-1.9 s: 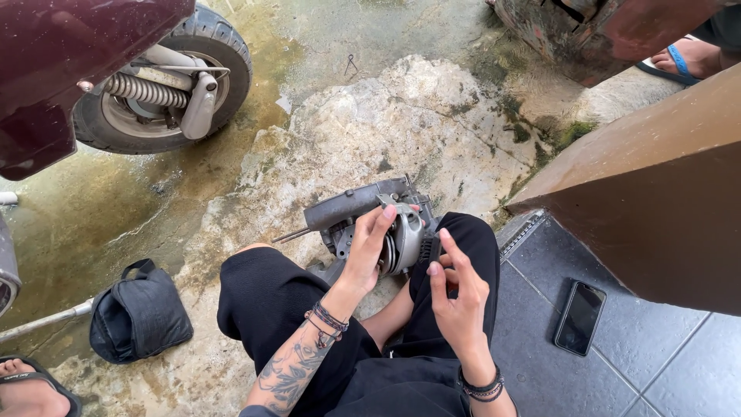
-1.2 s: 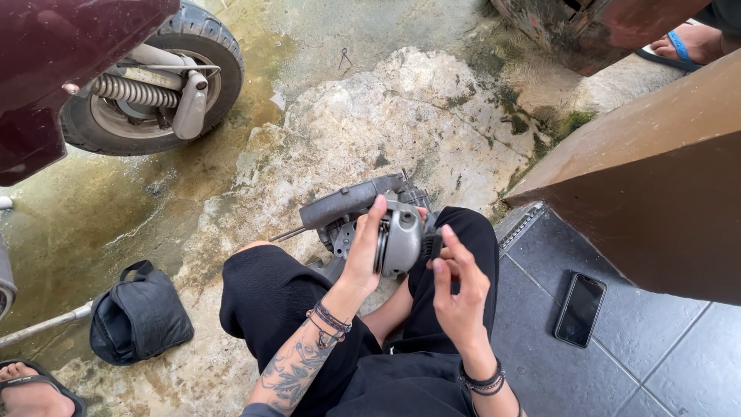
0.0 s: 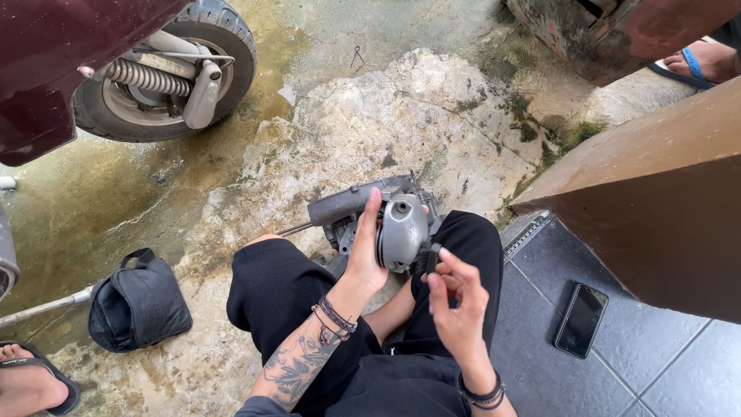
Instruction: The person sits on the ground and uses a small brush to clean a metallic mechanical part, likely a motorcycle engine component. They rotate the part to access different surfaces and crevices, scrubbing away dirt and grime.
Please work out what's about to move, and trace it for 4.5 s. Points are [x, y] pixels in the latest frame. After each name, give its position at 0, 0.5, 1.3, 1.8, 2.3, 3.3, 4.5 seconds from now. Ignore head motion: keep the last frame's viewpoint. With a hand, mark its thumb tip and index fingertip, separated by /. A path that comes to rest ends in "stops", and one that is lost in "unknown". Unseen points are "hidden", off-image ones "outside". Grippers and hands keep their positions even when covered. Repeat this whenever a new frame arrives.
small black brush: [431, 262] [444, 247] [431, 272] [447, 262] [431, 270] stops
left hand: [375, 192]/[409, 197] [401, 206]/[428, 212] [405, 213]/[422, 208] [407, 214]/[421, 206] [403, 211]/[426, 211] [402, 210]/[421, 207] [397, 208]/[423, 207]
right hand: [434, 276]/[442, 253] [448, 265]/[459, 240] [434, 286]/[443, 262] [446, 267]/[448, 260] [430, 273]/[433, 270] stops

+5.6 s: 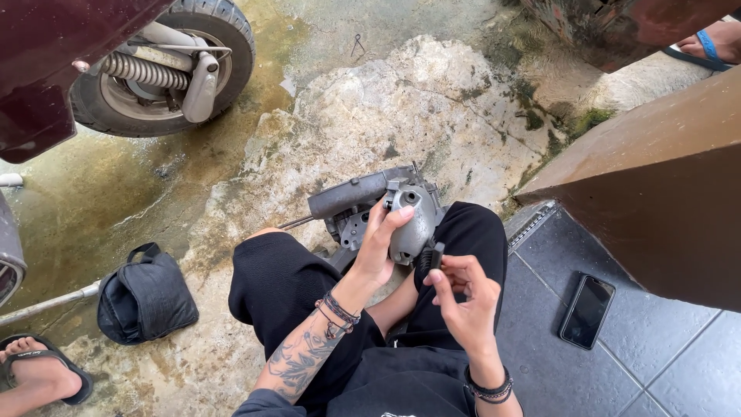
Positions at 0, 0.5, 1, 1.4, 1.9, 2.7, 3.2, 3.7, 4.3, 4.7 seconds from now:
silver domed metal engine part: [413, 225] [420, 231] [417, 231] [406, 223] [411, 225] [425, 223] [431, 222] [433, 221] [438, 222] [424, 220]
small black brush: [434, 261] [457, 236] [456, 232] [429, 258] [441, 246] [450, 255] [443, 263] [471, 240] [473, 240] [454, 263]
left hand: [413, 209]/[416, 201] [432, 224]/[430, 210] [423, 223]/[429, 209] [399, 200]/[400, 191] [410, 189]/[418, 190] [438, 223]/[436, 195] [433, 219]/[428, 187] [445, 228]/[435, 194] [451, 233]/[443, 200] [421, 208]/[425, 186]
right hand: [433, 271]/[437, 260] [453, 252]/[471, 220] [450, 247]/[466, 215] [431, 271]/[438, 241] [438, 253]/[436, 237] [438, 272]/[461, 254] [420, 283]/[450, 262] [452, 254]/[482, 239] [454, 256]/[484, 241] [461, 268]/[459, 256]

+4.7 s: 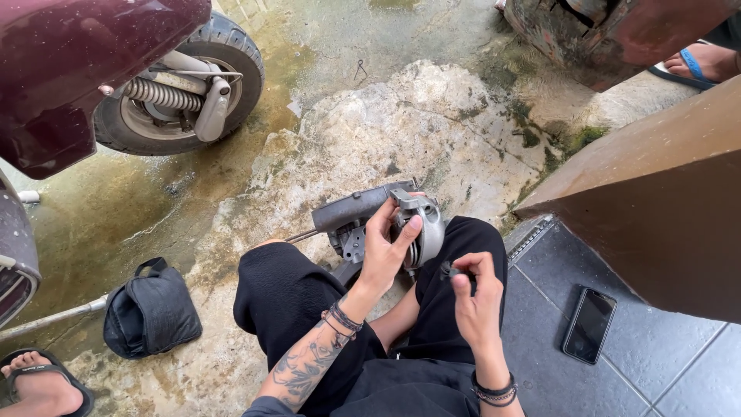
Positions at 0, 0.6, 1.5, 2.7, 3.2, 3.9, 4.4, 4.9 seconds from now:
silver domed metal engine part: [423, 229] [424, 230] [417, 225] [412, 226] [421, 228] [410, 227] [399, 220] [400, 219]
small black brush: [453, 272] [444, 264] [440, 252] [431, 267] [451, 241] [434, 261] [416, 271] [430, 258]
left hand: [420, 217]/[423, 198] [434, 225]/[429, 203] [426, 218]/[420, 197] [418, 212]/[418, 197] [427, 227]/[425, 209] [391, 196]/[415, 188] [369, 190]/[406, 190] [380, 191]/[409, 189]
right hand: [459, 276]/[457, 266] [441, 282]/[459, 252] [437, 272]/[450, 240] [429, 284]/[439, 258] [452, 259]/[461, 224] [438, 277]/[443, 249] [420, 289]/[427, 268] [443, 262]/[449, 259]

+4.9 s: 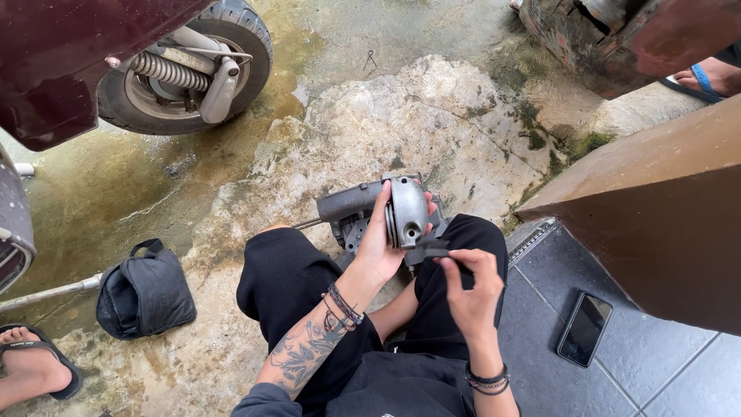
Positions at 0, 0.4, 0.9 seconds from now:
small black brush: [434, 253] [434, 254] [451, 244]

